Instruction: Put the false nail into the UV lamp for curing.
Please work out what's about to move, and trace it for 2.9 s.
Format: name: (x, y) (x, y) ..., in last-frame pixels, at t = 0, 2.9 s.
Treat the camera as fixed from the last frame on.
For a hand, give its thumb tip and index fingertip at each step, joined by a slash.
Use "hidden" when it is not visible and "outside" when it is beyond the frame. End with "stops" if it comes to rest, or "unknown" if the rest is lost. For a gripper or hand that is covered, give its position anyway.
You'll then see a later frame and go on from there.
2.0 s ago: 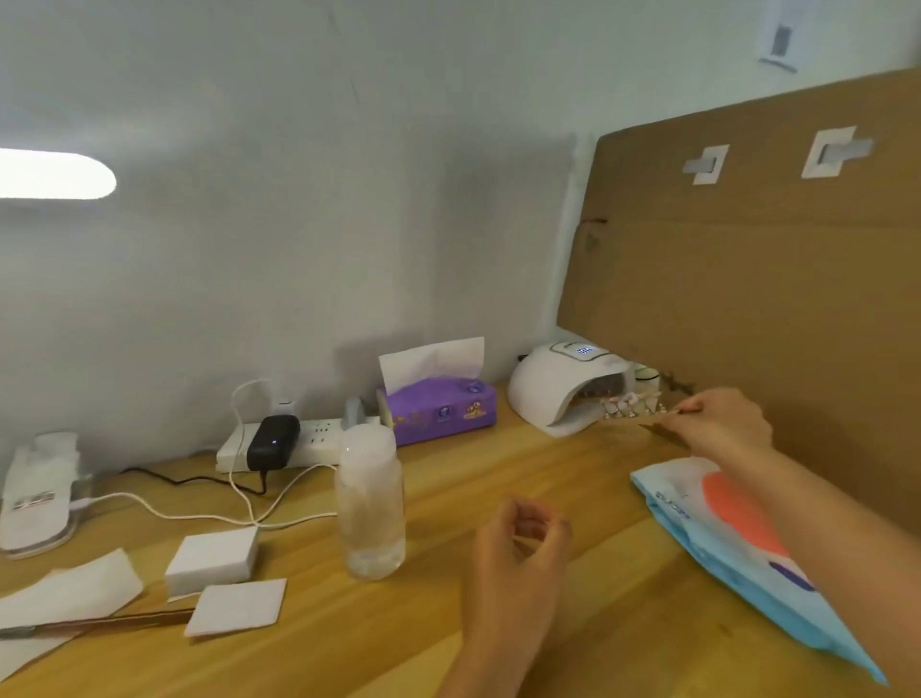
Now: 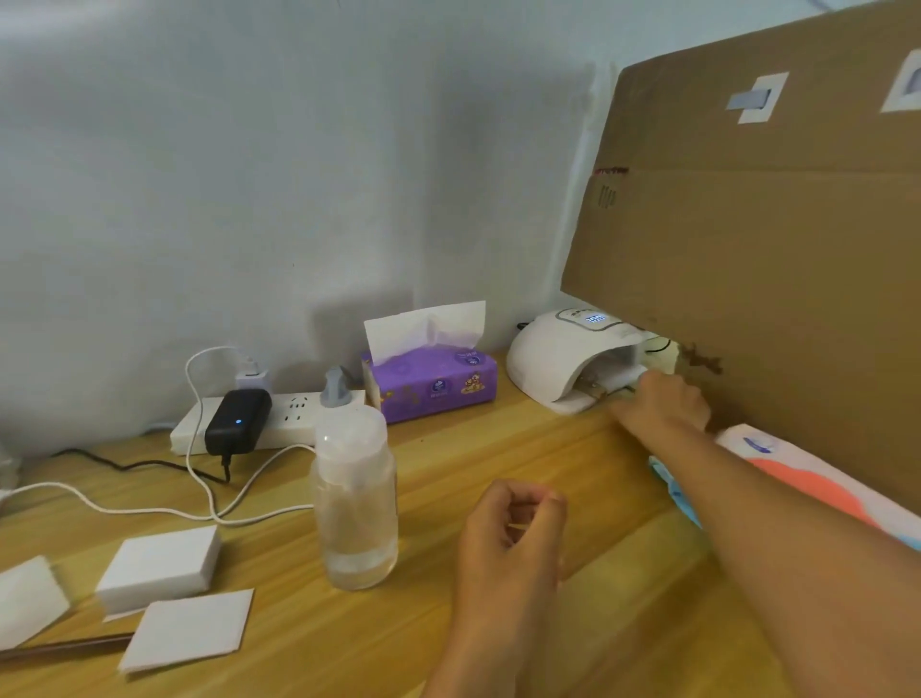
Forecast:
left hand: (557, 495)/(560, 510) (569, 512)/(573, 515)
right hand: (624, 400)/(642, 394) (572, 341)/(577, 320)

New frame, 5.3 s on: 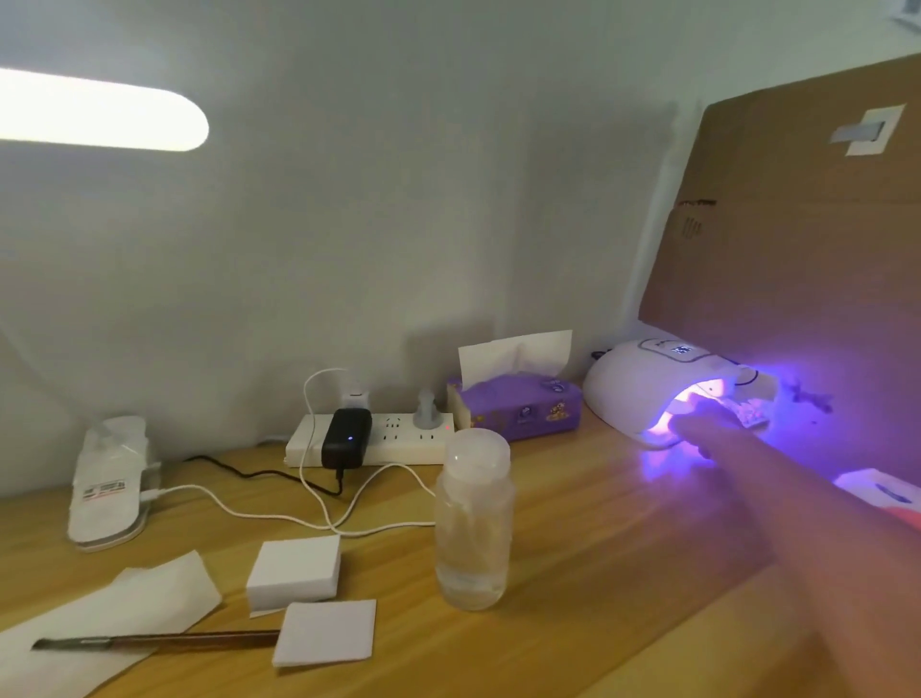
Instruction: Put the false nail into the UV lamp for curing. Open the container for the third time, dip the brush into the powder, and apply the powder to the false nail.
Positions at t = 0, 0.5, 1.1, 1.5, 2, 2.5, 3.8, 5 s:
thin brown nail brush: (158, 640) (158, 640) (158, 640) (158, 640) (140, 640) (155, 635) (246, 566) outside

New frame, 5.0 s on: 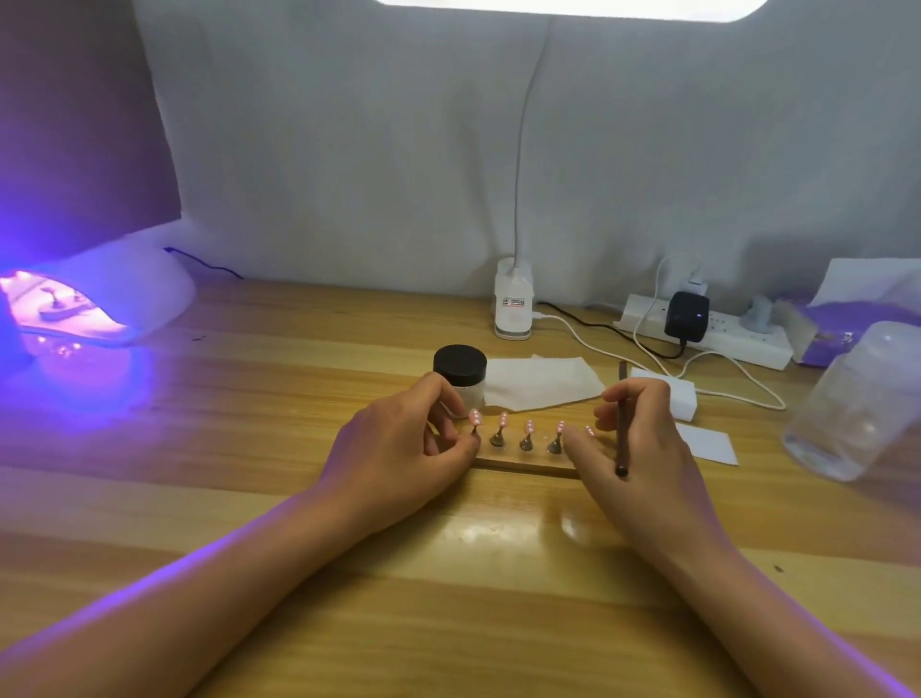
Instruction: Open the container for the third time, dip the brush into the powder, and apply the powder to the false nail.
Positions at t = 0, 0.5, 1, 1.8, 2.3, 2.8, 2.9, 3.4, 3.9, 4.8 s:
wooden stand with false nails: (527, 453) (542, 455) (534, 443) (535, 431) stops
small frosted jar: (463, 389) (463, 389) (463, 389) (422, 394) (489, 469) (494, 443) (495, 444) (465, 400) (486, 425) (495, 451)
black jar lid: (459, 364) (459, 364) (459, 364) (427, 366) (526, 467) (540, 437) (545, 438) (637, 417) (633, 427) hidden
thin brown nail brush: (622, 419) (601, 438) (625, 420) (618, 420) (561, 458) (572, 436) (573, 434) (672, 417) (667, 410) (572, 489)
false nail on metal peg: (589, 436) (538, 477) (478, 435) (482, 414) stops
left hand: (481, 438)/(464, 416) (555, 553)/(522, 403) (474, 458)/(477, 421) (456, 404)/(414, 359) (531, 493)/(513, 422) (527, 478)/(512, 405) (533, 475)/(511, 412) (500, 438)/(460, 371) (515, 467)/(479, 389) (521, 494)/(488, 410)
right hand: (562, 430)/(602, 394) (565, 445)/(577, 403) (565, 451)/(614, 396) (563, 439)/(608, 395) (497, 485)/(517, 420) (516, 450)/(537, 397) (522, 449)/(541, 391) (600, 422)/(659, 381) (636, 444)/(656, 385) (542, 477)/(541, 467)

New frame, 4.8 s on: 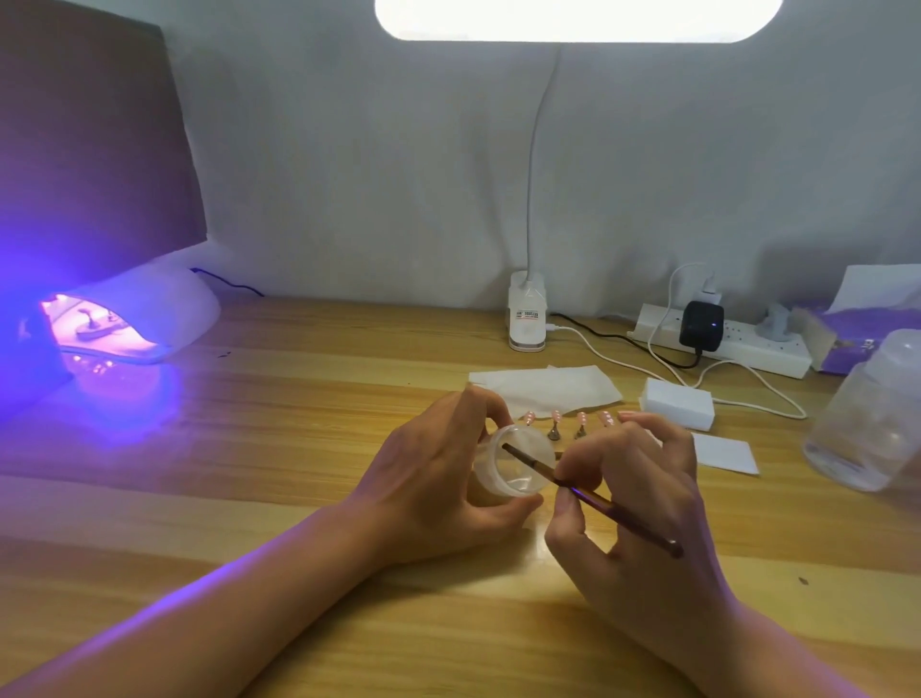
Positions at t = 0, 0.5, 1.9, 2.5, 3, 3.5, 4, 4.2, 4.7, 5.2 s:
small frosted jar: (514, 462) (514, 463) (434, 383) (445, 385) stops
thin brown nail brush: (591, 499) (590, 494) (613, 432) (622, 418) (608, 418) (656, 448) (664, 468) (665, 470) (651, 475) (673, 465)
false nail on metal peg: (500, 425) (500, 425) (500, 425) (500, 425) (503, 424) (528, 442) (527, 463) stops
left hand: (541, 504)/(506, 422) (542, 508)/(509, 420) (456, 397)/(428, 362) (487, 429)/(474, 409) (513, 432)/(508, 426) (530, 456)/(531, 452) (535, 472)/(538, 465) (536, 473)/(538, 470) (534, 474)/(530, 471) (531, 473)/(538, 468)
right hand: (562, 487)/(560, 477) (558, 487)/(560, 472) (579, 429)/(579, 404) (627, 405)/(581, 387) (614, 405)/(562, 387) (591, 424)/(593, 431) (579, 421)/(580, 440) (569, 431)/(588, 453) (562, 436)/(575, 461) (589, 410)/(579, 433)

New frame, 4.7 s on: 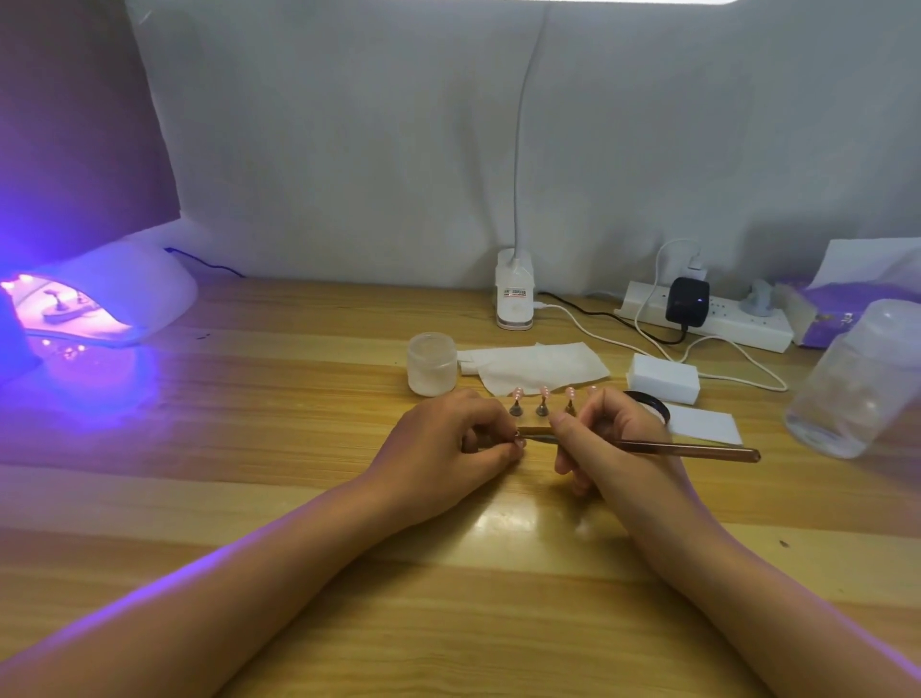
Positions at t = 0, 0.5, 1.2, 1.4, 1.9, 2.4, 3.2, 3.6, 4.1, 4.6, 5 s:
thin brown nail brush: (639, 446) (660, 435) (639, 445) (636, 448) (636, 449) (641, 444) (646, 452) (644, 449) (633, 461) (643, 454) (635, 465)
right hand: (550, 410)/(564, 435) (578, 383)/(568, 407) (551, 410)/(563, 431) (548, 426)/(564, 441) (543, 417)/(559, 436) (551, 409)/(563, 426) (548, 410)/(560, 417) (547, 410)/(561, 435) (531, 427)/(552, 438) (544, 418)/(561, 435) (531, 432)/(554, 441)

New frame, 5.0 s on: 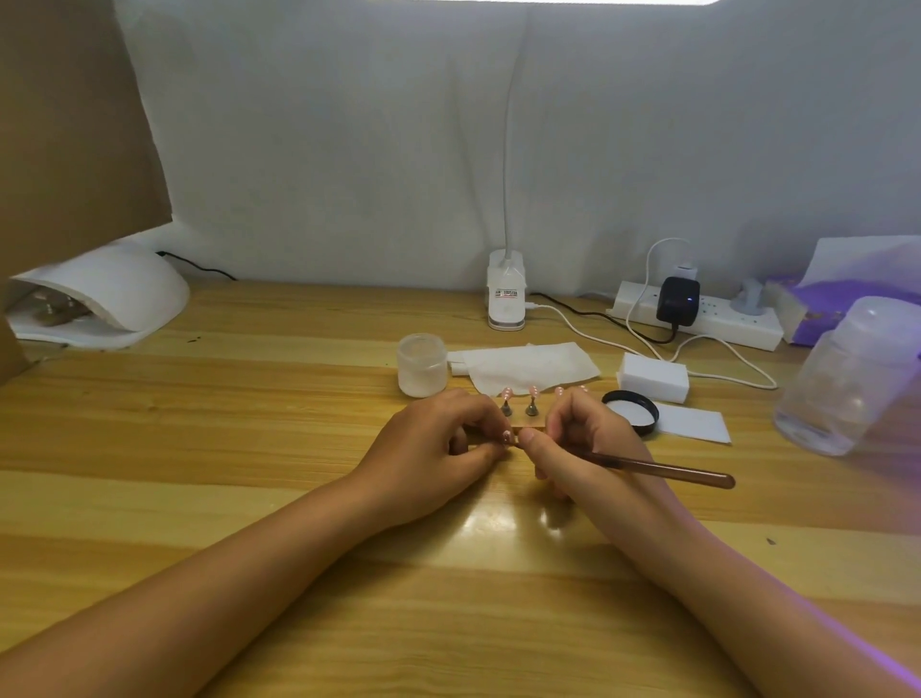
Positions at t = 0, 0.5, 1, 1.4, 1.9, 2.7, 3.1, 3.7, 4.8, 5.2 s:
thin brown nail brush: (622, 463) (625, 455) (625, 459) (622, 462) (636, 447) (630, 449) (623, 454) (635, 450) stops
false nail on metal peg: (507, 436) (508, 438) (507, 438) (508, 439) (507, 438) (502, 441) (503, 445) (505, 443) (490, 414) (486, 410)
left hand: (504, 449)/(509, 438) (504, 449)/(510, 442) (505, 449)/(513, 442) (504, 449)/(511, 439) (505, 448)/(511, 444) (502, 453)/(503, 443) (501, 453)/(503, 446) (501, 452)/(501, 447) (490, 415)/(498, 412) (488, 416)/(496, 412)
right hand: (518, 431)/(541, 441) (528, 413)/(546, 431) (529, 440)/(549, 449) (519, 425)/(541, 437) (536, 411)/(548, 429) (531, 414)/(551, 434) (527, 424)/(546, 440) (534, 416)/(550, 433) (540, 407)/(549, 428) (542, 400)/(549, 424)

